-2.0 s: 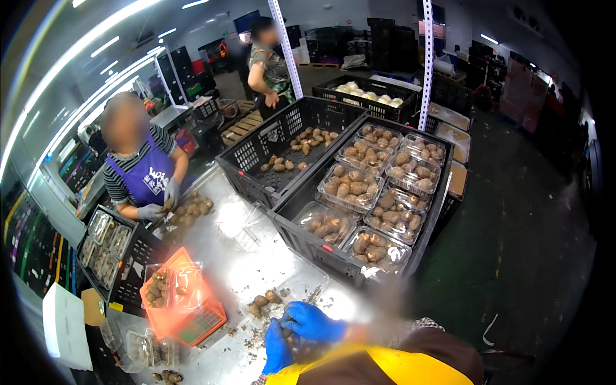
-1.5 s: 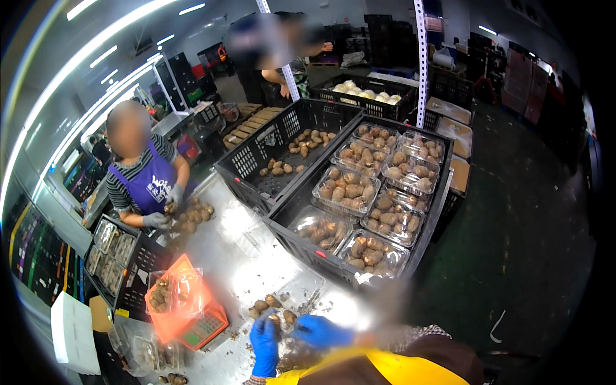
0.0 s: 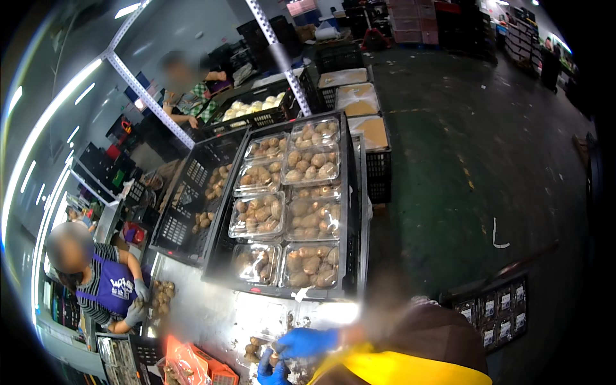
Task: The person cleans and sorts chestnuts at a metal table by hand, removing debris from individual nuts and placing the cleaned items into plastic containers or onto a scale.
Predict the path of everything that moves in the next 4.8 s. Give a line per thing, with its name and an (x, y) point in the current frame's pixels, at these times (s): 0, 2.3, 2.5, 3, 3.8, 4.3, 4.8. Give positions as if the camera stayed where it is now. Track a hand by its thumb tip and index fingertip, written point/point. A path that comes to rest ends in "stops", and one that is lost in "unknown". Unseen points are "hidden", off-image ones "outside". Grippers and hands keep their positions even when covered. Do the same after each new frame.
left hand: (278, 354)/(271, 348) (271, 356)/(267, 352) (270, 359)/(269, 353) (279, 354)/(276, 354) (265, 357)/(268, 354) (276, 357)/(283, 352) (263, 359)/(276, 350)
right hand: (281, 360)/(281, 356) (282, 352)/(282, 348) (286, 353)/(288, 346) (286, 362)/(263, 350) (277, 351)/(264, 341) (279, 354)/(274, 347) (281, 354)/(272, 351)

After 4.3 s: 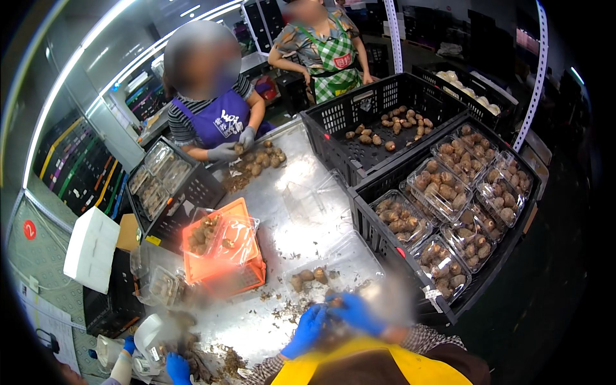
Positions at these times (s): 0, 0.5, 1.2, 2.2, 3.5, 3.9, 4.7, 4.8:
handful of brown chestnuts: (331, 306) (322, 315) (324, 303) (331, 308) hidden hidden (379, 382) outside
left hand: (323, 310)/(329, 310) (313, 304)/(329, 305) (311, 288)/(333, 301) (321, 292)/(328, 299) (404, 332)/(400, 340) (411, 334)/(408, 336) (390, 371)/(384, 384) (391, 374)/outside
right hand: (330, 312)/(330, 301) (332, 313)/(324, 302) (332, 300)/(322, 285) (334, 302)/(332, 300) (449, 365)/(447, 367) (414, 352)/(420, 343) (387, 382)/(390, 379) (392, 383)/(393, 382)

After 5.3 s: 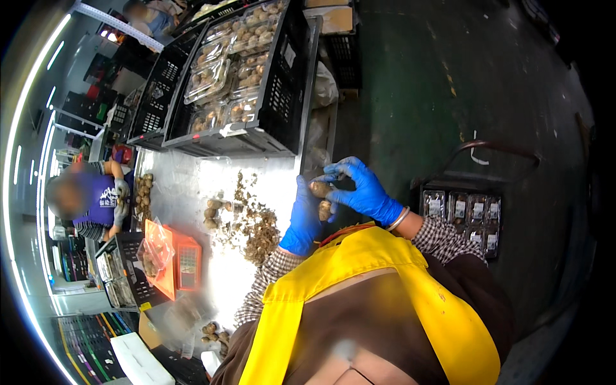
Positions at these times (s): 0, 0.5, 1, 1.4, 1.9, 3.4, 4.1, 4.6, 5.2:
handful of brown chestnuts: (322, 196) (347, 172) (376, 194) (405, 201) (391, 213) hidden hidden hidden hidden
black crate of labeled clamshell packs: (461, 221) (461, 221) (461, 221) (461, 221) (461, 221) (448, 231) (515, 221) (521, 237) (516, 238)
left hand: (297, 177)/(333, 180) (345, 169)/(351, 169) (381, 200)/(381, 185) (407, 205)/(407, 195) (398, 204)/(397, 210) (418, 203)/(413, 204) (479, 178)/(474, 180) (496, 173)/(493, 177) (495, 202)/(491, 204)
right hand: (334, 190)/(332, 172) (356, 176)/(351, 156) (390, 197)/(387, 193) (419, 202)/(421, 200) (417, 229)/(414, 230) (476, 266)/(467, 274) (532, 270)/(525, 277) (530, 293)/(521, 294) (536, 273)/(527, 271)

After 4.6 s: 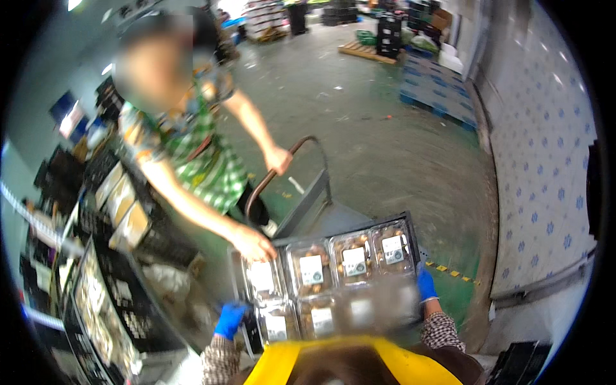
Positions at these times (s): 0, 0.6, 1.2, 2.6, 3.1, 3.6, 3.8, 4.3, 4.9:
black crate of labeled clamshell packs: (332, 289) (327, 296) (323, 280) (208, 185) (146, 166) (125, 196) (124, 204) (118, 211) (119, 213)
left hand: (247, 308)/(250, 310) (256, 329)/(257, 330) (272, 325)/(271, 325) (175, 223)/(177, 229) (129, 206)/(133, 210) (122, 231)/(125, 231) (138, 244)/(140, 242) (136, 242)/(140, 241) (136, 248)/(137, 244)
right hand: (421, 269)/(418, 271) (412, 248)/(406, 251) (392, 233)/(383, 236) (264, 122)/(262, 132) (169, 96)/(172, 107) (132, 156)/(133, 158) (116, 176)/(127, 176) (108, 175)/(106, 172) (114, 258)/(107, 258)

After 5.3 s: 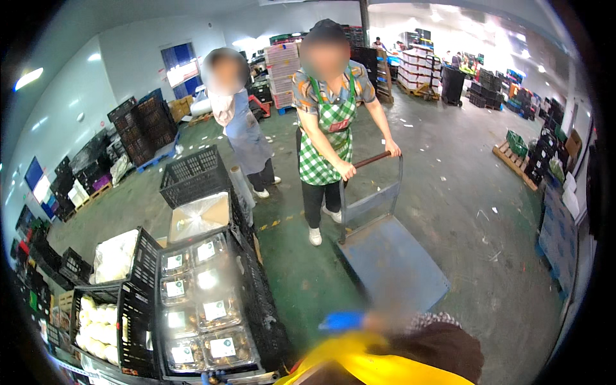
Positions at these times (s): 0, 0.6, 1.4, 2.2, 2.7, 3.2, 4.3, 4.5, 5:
handful of brown chestnuts: (219, 376) (284, 350) (302, 371) outside (292, 382) (296, 380) outside hidden outside
left hand: (203, 376)/(212, 376) (264, 345)/(276, 344) (288, 370)/(298, 369) outside (291, 379)/(282, 381) (295, 383)/(285, 382) outside unknown
right hand: (318, 330)/(324, 336) (310, 336)/(294, 330) (291, 363)/(289, 367) (294, 379)/(298, 379) (298, 372)/(296, 370) (303, 373)/(300, 368) outside outside outside

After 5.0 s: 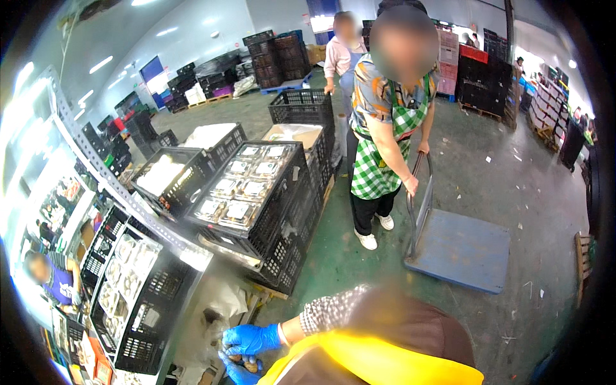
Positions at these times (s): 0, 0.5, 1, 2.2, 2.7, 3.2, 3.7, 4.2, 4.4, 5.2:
handful of brown chestnuts: (244, 362) (258, 342) (254, 348) (243, 371) outside outside outside outside (133, 384) outside
left hand: (220, 353)/(233, 349) (235, 328)/(252, 331) (229, 339)/(249, 347) (217, 363)/(236, 364) outside outside outside outside (128, 379)/outside (117, 379)/outside
right hand: (231, 358)/(231, 353) (244, 312)/(248, 312) (248, 326)/(248, 327) (242, 350)/(237, 352) outside outside outside outside (145, 376)/(150, 377) outside

